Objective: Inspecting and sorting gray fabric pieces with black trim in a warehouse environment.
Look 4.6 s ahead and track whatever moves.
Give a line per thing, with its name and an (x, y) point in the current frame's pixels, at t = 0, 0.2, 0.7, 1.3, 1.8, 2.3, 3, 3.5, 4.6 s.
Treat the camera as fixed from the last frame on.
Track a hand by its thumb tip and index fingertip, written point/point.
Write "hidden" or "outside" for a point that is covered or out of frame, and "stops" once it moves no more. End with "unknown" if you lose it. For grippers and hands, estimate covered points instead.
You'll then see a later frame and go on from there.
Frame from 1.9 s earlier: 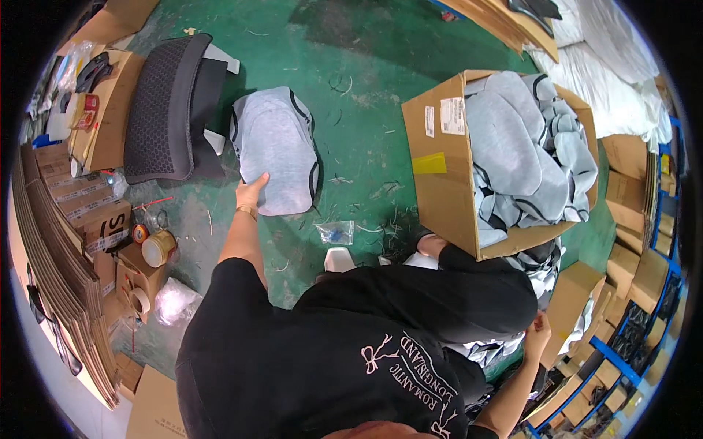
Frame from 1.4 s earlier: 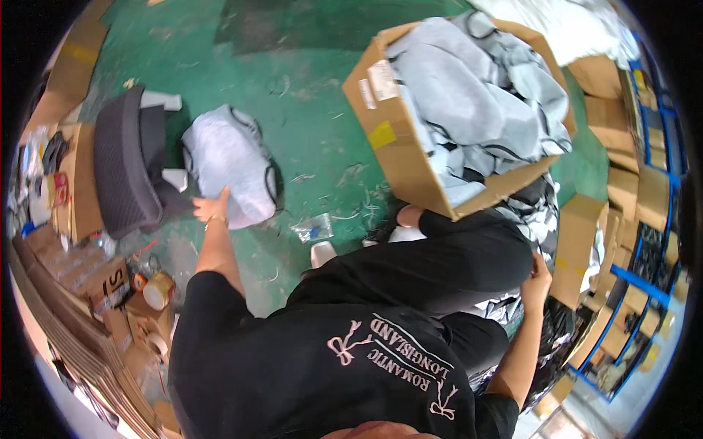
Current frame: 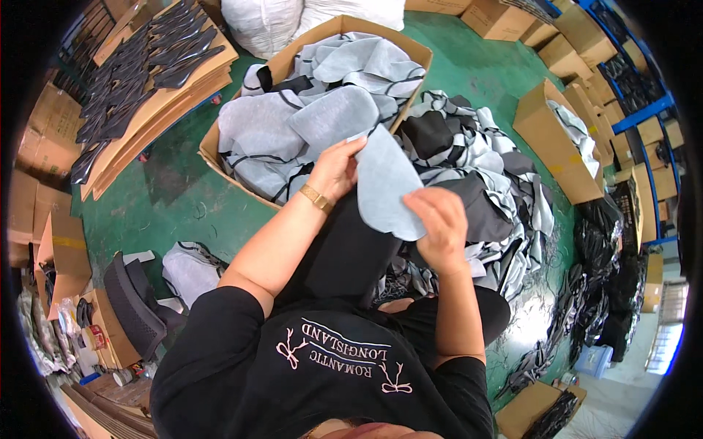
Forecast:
gray fabric piece with black trim: (388, 187) (388, 227) (373, 250) (361, 236) (361, 236) hidden hidden hidden hidden
gray fabric piece with black trim: (335, 117) (335, 117) (335, 117) (353, 123) (404, 148) (375, 238) (379, 228) (379, 228) hidden
gray fabric piece with black trim: (260, 124) (260, 124) (260, 124) (260, 124) (260, 124) (260, 124) (284, 137) (320, 113) (376, 244)
left hand: (364, 141)/(370, 139) (371, 183)/(361, 162) (331, 221)/(337, 210) (347, 105)/(345, 110) (384, 117)/(391, 123) (353, 198)/(362, 195) (279, 133)/(270, 114) (294, 66)/(307, 78) (340, 224)/(338, 205)
right hand: (422, 220)/(412, 199) (400, 281)/(391, 265) (353, 263)/(357, 229) (383, 210)/(390, 179) (436, 189)/(429, 173) (334, 310)/(320, 298) (331, 268)/(328, 253) (334, 238)/(356, 173) (396, 291)/(396, 269)

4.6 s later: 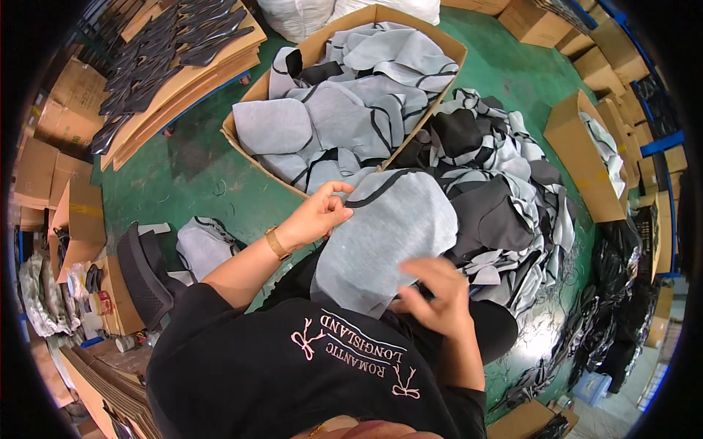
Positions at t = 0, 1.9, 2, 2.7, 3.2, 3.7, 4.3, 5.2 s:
gray fabric piece with black trim: (272, 126) (411, 212) (405, 212) (381, 238) (381, 238) (381, 238) (381, 238) hidden
gray fabric piece with black trim: hidden hidden hidden (337, 149) (349, 111) (446, 105) (478, 196) (393, 226)
left hand: (352, 215)/(352, 195) (387, 145)/(385, 151) (387, 146)/(380, 150) (331, 163)/(331, 154) (331, 107)/(326, 101) (390, 46)/(398, 54) (481, 149)/(489, 138) (343, 206)/(342, 201)
right hand: (401, 290)/(403, 267) (488, 185)/(472, 181) (481, 183)/(466, 178) (372, 244)/(382, 209) (379, 245)/(385, 214) (475, 149)/(509, 135) (489, 157)/(502, 148) (369, 301)/(373, 284)

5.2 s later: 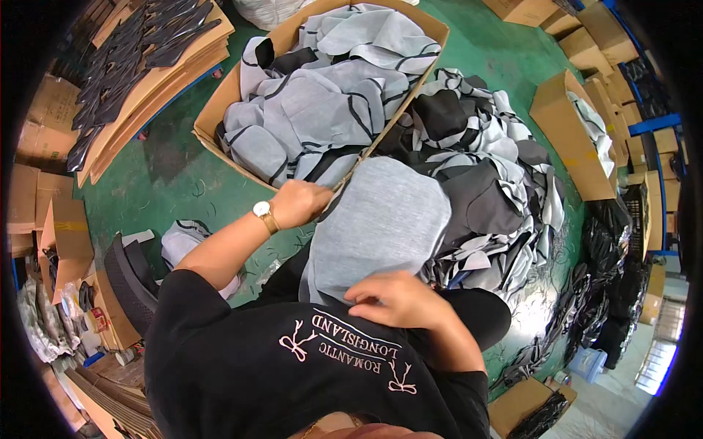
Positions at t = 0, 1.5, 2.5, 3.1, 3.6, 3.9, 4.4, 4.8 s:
gray fabric piece with black trim: (377, 227) (370, 260) hidden hidden hidden hidden hidden hidden
gray fabric piece with black trim: hidden (427, 165) (380, 241) (373, 234) (373, 234) (373, 234) hidden hidden
gray fabric piece with black trim: hidden hidden (347, 144) (350, 136) (397, 80) (455, 150) (396, 206) (375, 232)
left hand: (324, 202)/(323, 197) (398, 136)/(408, 152) (388, 233)/(384, 164) (356, 163)/(354, 154) (385, 53)/(399, 59) (446, 144)/(455, 154) (358, 155)/(358, 159) (362, 181)/(357, 155)
right hand: (356, 305)/(359, 287) (463, 229)/(473, 214) (370, 276)/(377, 253) (349, 256)/(348, 228) (396, 223)/(429, 184) (481, 183)/(489, 147) (381, 280)/(382, 270) (333, 307)/(336, 301)

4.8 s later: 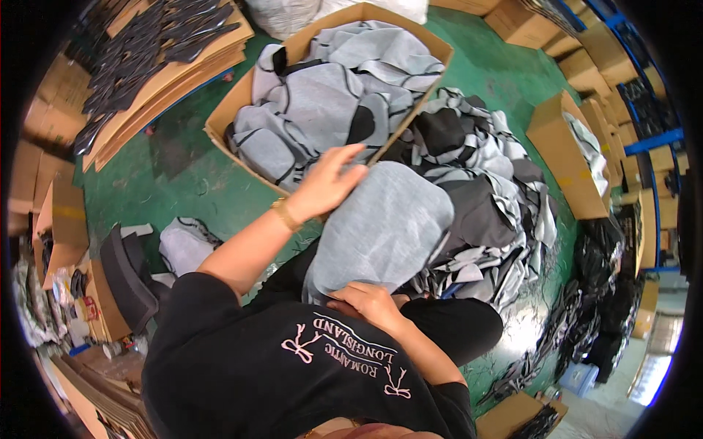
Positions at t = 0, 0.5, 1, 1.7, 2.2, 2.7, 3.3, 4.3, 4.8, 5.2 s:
gray fabric piece with black trim: (267, 153) (267, 153) (265, 132) (325, 307) (404, 210) (385, 240) (388, 224) hidden hidden hidden
gray fabric piece with black trim: (321, 101) (321, 101) (321, 101) (321, 101) (321, 101) (321, 101) (317, 106) (408, 199) (385, 233) (389, 229)
left hand: (370, 185)/(365, 162) (327, 177)/(341, 166) (255, 155)/(263, 149) (258, 289)/(324, 279) (400, 137)/(396, 136) (368, 176)/(360, 186) (303, 114)/(298, 125) (388, 131)/(393, 139) (387, 184)/(391, 164) (330, 165)/(334, 154)
right hand: (335, 304)/(338, 298) (347, 252)/(349, 226) (348, 246)/(351, 211) (420, 289)/(417, 284) (458, 194)/(453, 190) (444, 228)/(458, 209) (352, 255)/(355, 228) (406, 276)/(401, 254) (361, 299)/(360, 278) (357, 247)/(358, 220)

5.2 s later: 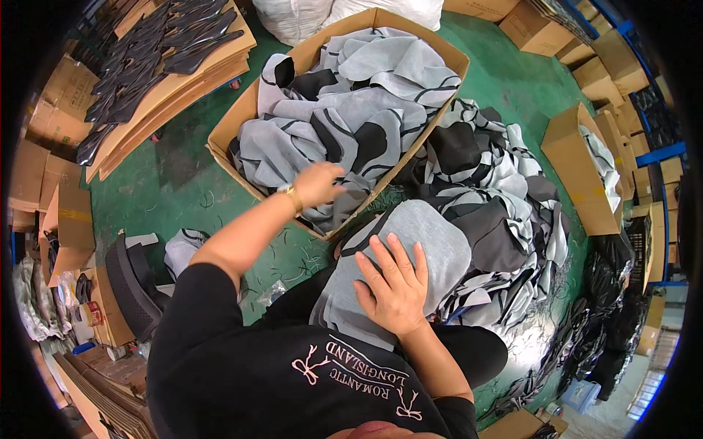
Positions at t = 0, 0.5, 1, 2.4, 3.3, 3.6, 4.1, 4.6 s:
gray fabric piece with black trim: (270, 151) (290, 149) (360, 339) (422, 282) (422, 282) (422, 282) hidden hidden
gray fabric piece with black trim: hidden hidden hidden (290, 146) (312, 165) (349, 322) (391, 277) (393, 272)
left hand: (335, 185)/(340, 173) (289, 175)/(288, 152) (296, 307)/(320, 287) (341, 150)/(327, 142) (327, 132)/(325, 139) (298, 302)/(322, 290) (388, 195)/(393, 208) (391, 203)/(393, 209)
right hand: (360, 283)/(361, 257) (359, 276)/(358, 253) (445, 337)/(417, 247) (367, 283)/(376, 252) (376, 280)/(387, 249) (480, 317)/(414, 256) (472, 284)/(458, 270) (449, 273)/(447, 261)

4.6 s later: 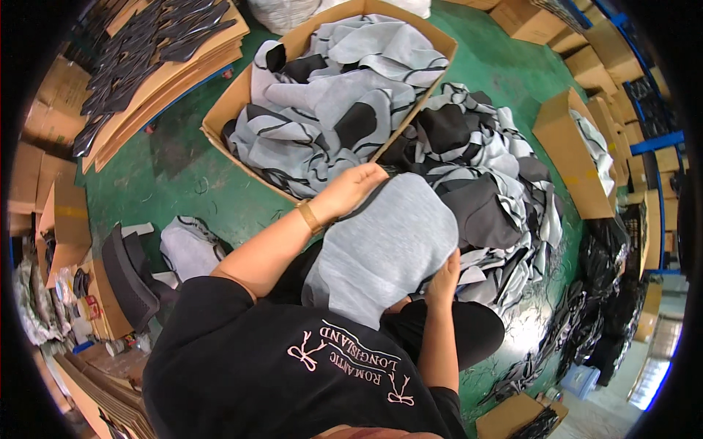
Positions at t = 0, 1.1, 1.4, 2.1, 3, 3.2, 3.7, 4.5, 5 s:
gray fabric piece with black trim: (384, 244) (367, 257) (367, 257) hidden hidden hidden hidden hidden hidden
gray fabric piece with black trim: hidden (304, 174) (331, 317) (387, 231) (387, 235) (387, 235) (387, 235) (387, 235) hidden
gray fabric piece with black trim: hidden hidden hidden hidden hidden (351, 150) (277, 154) (372, 318) (393, 218)
left hand: (380, 174)/(382, 181) (249, 204)/(255, 187) (256, 354)/(327, 305) (354, 168)/(359, 160) (381, 120)/(378, 101) (352, 144)/(346, 136) (293, 122)/(285, 116) (314, 272)/(342, 263) (388, 138)/(391, 153)
right hand: (441, 245)/(438, 234) (367, 274)/(416, 174) (417, 357)/(416, 330) (442, 210)/(432, 203) (353, 246)/(359, 214) (352, 245)/(358, 212) (356, 244)/(386, 194) (439, 345)/(431, 314) (457, 197)/(449, 190)

